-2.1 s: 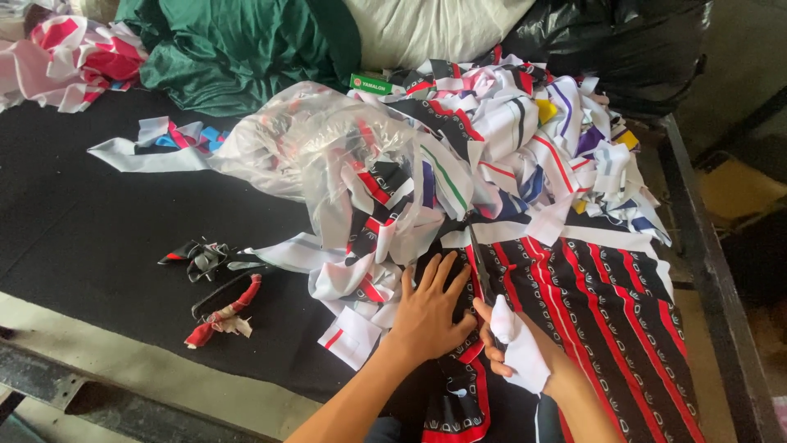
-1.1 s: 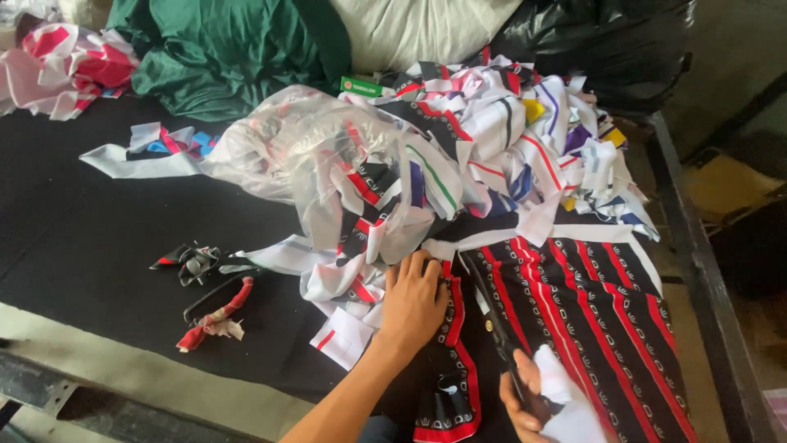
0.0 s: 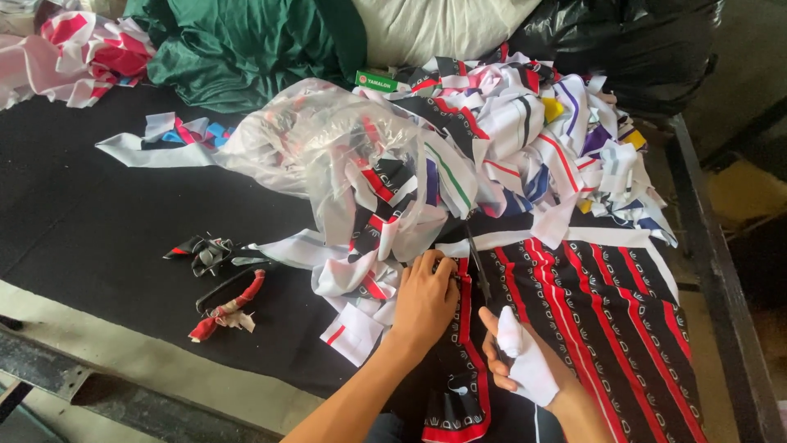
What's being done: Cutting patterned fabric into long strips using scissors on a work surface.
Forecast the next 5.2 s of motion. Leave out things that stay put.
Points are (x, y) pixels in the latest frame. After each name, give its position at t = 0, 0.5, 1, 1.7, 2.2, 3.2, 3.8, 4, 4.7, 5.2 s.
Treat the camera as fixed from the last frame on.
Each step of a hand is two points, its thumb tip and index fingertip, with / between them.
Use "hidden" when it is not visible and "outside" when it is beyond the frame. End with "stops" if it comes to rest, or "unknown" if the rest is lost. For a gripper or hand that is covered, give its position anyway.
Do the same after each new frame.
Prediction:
large black scissors with white cloth on the handle: (484, 293) (541, 340) (617, 322) (615, 316) (594, 318) (617, 333) (592, 339) (572, 337) (561, 313) (584, 303)
black and red striped fabric panel with white border: (584, 335) (584, 335) (584, 335) (589, 345) (516, 349) (530, 353) (535, 350) (530, 352) (543, 355) (532, 352)
narrow black and red patterned fabric strip: (457, 354) (462, 352) (438, 363) hidden hidden hidden hidden hidden hidden hidden
left hand: (449, 279)/(451, 269) (457, 270)/(453, 260) (455, 296)/(455, 296) (577, 338)/(558, 282) (474, 295)/(465, 243) (552, 283)/(536, 257) (556, 279)/(541, 234) (554, 280)/(541, 238) (603, 426)/(618, 316) (537, 286)/(532, 250)
right hand: (494, 315)/(483, 340) (579, 387)/(562, 405) (599, 356)/(592, 405) (607, 350)/(597, 388) (580, 366)/(573, 391) (607, 363)/(601, 399) (599, 374)/(600, 392) (626, 387)/(609, 386) (592, 377)/(587, 363) (596, 301)/(619, 261)

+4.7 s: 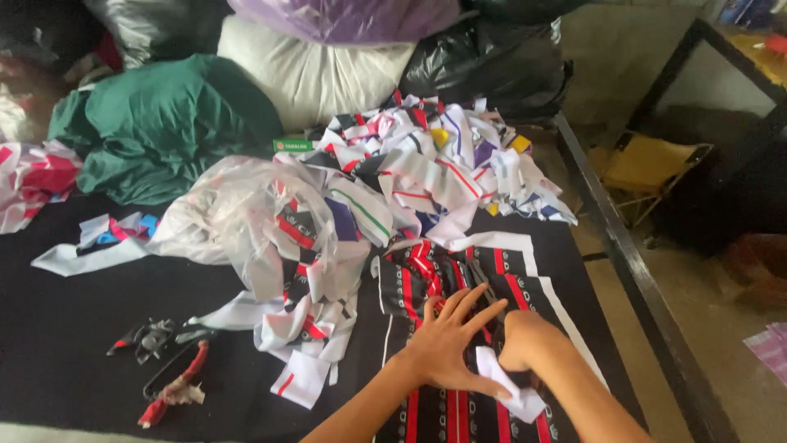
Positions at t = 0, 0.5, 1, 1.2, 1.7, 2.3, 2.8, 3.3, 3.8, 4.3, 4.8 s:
large black scissors with white cloth on the handle: (496, 310) (505, 296) stops
black and red striped fabric panel with white border: (473, 351) (475, 352) (472, 314) (470, 314) (470, 291) (473, 302) (472, 306) (477, 303) (482, 304) (479, 307) (475, 299)
left hand: (504, 396)/(512, 300) (456, 290)/(447, 259) (450, 243)/(431, 229) (452, 240)/(450, 236) (436, 183)/(431, 176) (472, 279)/(456, 250) (462, 282)/(439, 238) (462, 260)/(438, 223) (471, 357)/(454, 297) (474, 252)/(471, 229) (502, 212)/(495, 189)
right hand: (516, 360)/(515, 350) (497, 292)/(514, 253) (497, 253)/(505, 230) (507, 248)/(511, 225) (535, 204)/(538, 190) (546, 250)/(527, 258) (529, 293)/(536, 270) (519, 270)/(534, 241) (501, 369)/(529, 315) (492, 294)/(515, 253) (492, 289)/(512, 253)

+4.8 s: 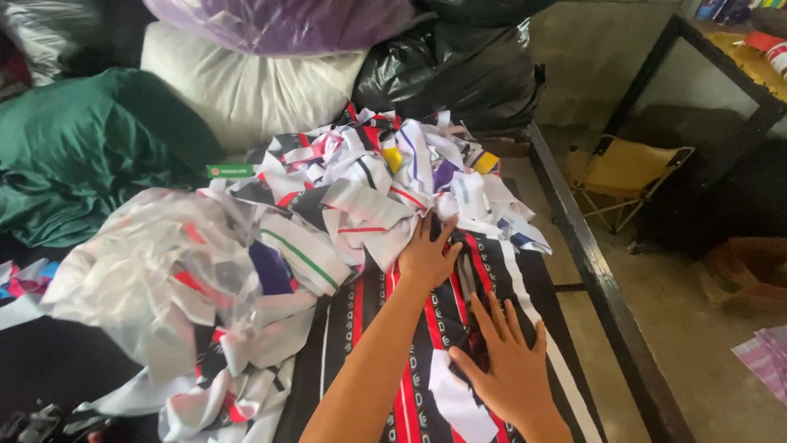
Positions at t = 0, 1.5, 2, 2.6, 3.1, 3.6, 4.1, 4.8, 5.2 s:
black and red striped fabric panel with white border: (437, 345) (452, 367) (451, 357) (457, 347) (459, 334) (456, 327) (464, 375) (454, 376) (451, 382)
left hand: (460, 242)/(452, 214) (401, 410)/(387, 352) (408, 422)/(385, 349) (413, 406)/(391, 337) (385, 369)/(392, 338) (385, 377)/(388, 348) (388, 393)/(376, 349) (381, 386)/(369, 352) (387, 387)/(375, 348)
right hand: (449, 346)/(471, 295) (572, 351)/(570, 310) (421, 382)/(422, 355) (419, 382)/(420, 351) (429, 373)/(426, 351) (424, 372)/(421, 343) (415, 368)/(418, 347) (411, 329)/(419, 313) (407, 276)/(411, 256)

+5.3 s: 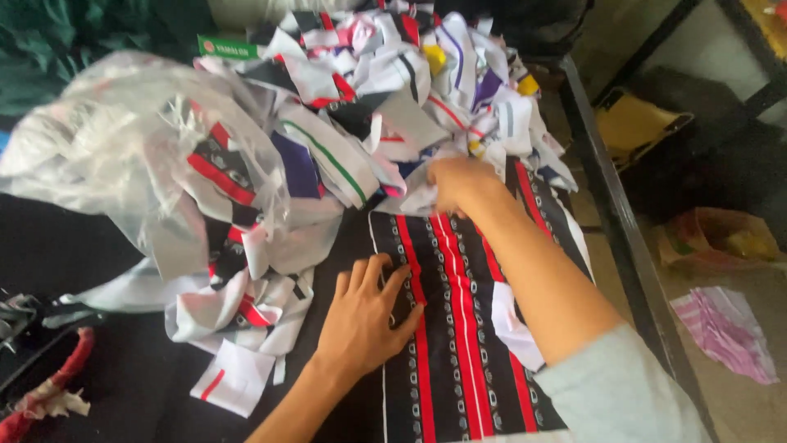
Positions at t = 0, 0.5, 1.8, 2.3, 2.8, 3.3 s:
large black scissors with white cloth on the handle: hidden hidden (531, 257) (559, 263) (551, 255) (511, 264)
black and red striped fabric panel with white border: (473, 302) (466, 284) (488, 294) (488, 294) (495, 300) (474, 272)
left hand: (421, 307)/(408, 268) (427, 312)/(409, 258) (469, 405)/(451, 325) (468, 409)/(452, 316) (456, 312)/(434, 258) (454, 226)/(425, 173)
right hand: (439, 210)/(435, 181) (407, 126)/(424, 82) (517, 307)/(545, 309) (535, 282)/(529, 290) (536, 299)/(538, 314) (484, 322)/(485, 326)

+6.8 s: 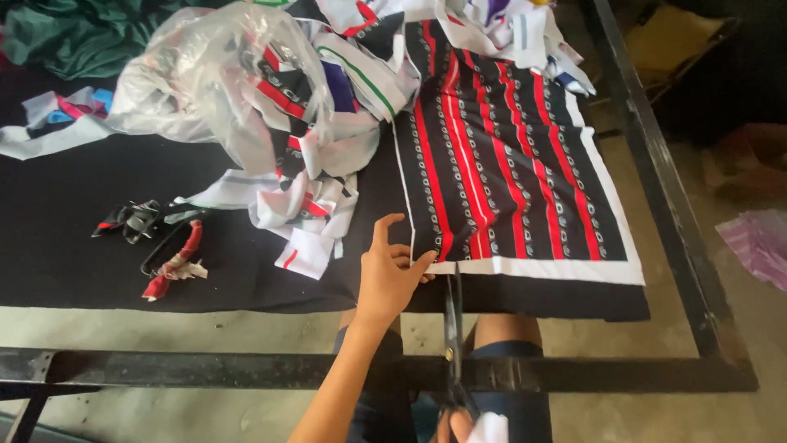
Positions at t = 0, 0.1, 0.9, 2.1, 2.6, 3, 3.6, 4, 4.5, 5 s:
large black scissors with white cloth on the handle: (454, 351) (446, 347) (452, 349) (453, 345) (461, 346) (462, 347) (462, 348) (462, 348) (462, 335) (460, 341)
black and red striped fabric panel with white border: (504, 166) (504, 163) (510, 180) (507, 179) (495, 177) (491, 183) stops
left hand: (431, 254)/(404, 221) (434, 261)/(411, 225) (426, 283)/(426, 284) (438, 282)/(433, 284) (433, 287)/(429, 284) stops
right hand: (501, 417)/(468, 436) (472, 414)/(453, 434) (466, 393)/(449, 429) (465, 395)/(465, 427) outside/(483, 421) (523, 436)/(486, 426) (528, 439)/(491, 427) (513, 425)/(489, 427) (479, 394)/(477, 419) (508, 414)/(487, 424)

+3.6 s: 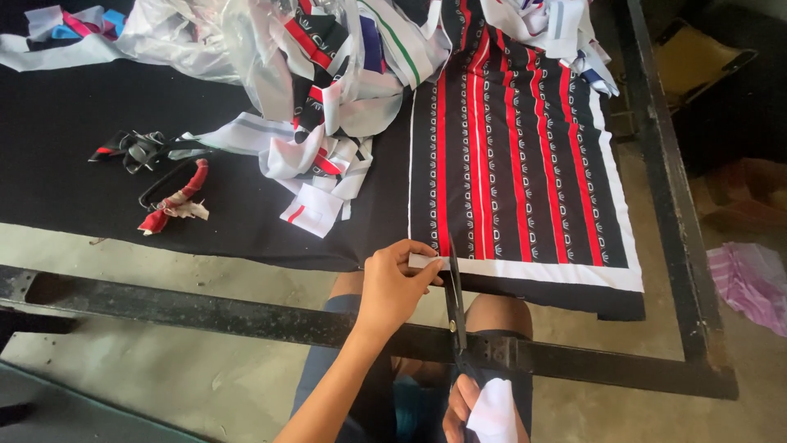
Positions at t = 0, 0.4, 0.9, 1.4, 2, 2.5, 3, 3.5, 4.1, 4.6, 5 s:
large black scissors with white cloth on the handle: (457, 326) (458, 325) (458, 314) (457, 318) (455, 309) (459, 295) (457, 284) stops
left hand: (442, 261)/(436, 258) (441, 261)/(435, 257) (441, 261)/(436, 259) (440, 261)/(435, 258) (441, 262)/(436, 259) (439, 262)/(435, 259) (441, 263)/(436, 260) (418, 216)/(409, 202) (434, 243)/(426, 193) (433, 239)/(419, 192) (432, 179)/(395, 188)
right hand: (513, 419)/(477, 404) (500, 404)/(476, 403) (468, 372)/(463, 396) (497, 393)/(474, 400) (463, 374)/(463, 393) (468, 348)/(463, 385) (463, 328)/(454, 370) (462, 333)/(455, 372) (478, 333)/(453, 360) (478, 321)/(452, 355) (466, 328)/(458, 364)

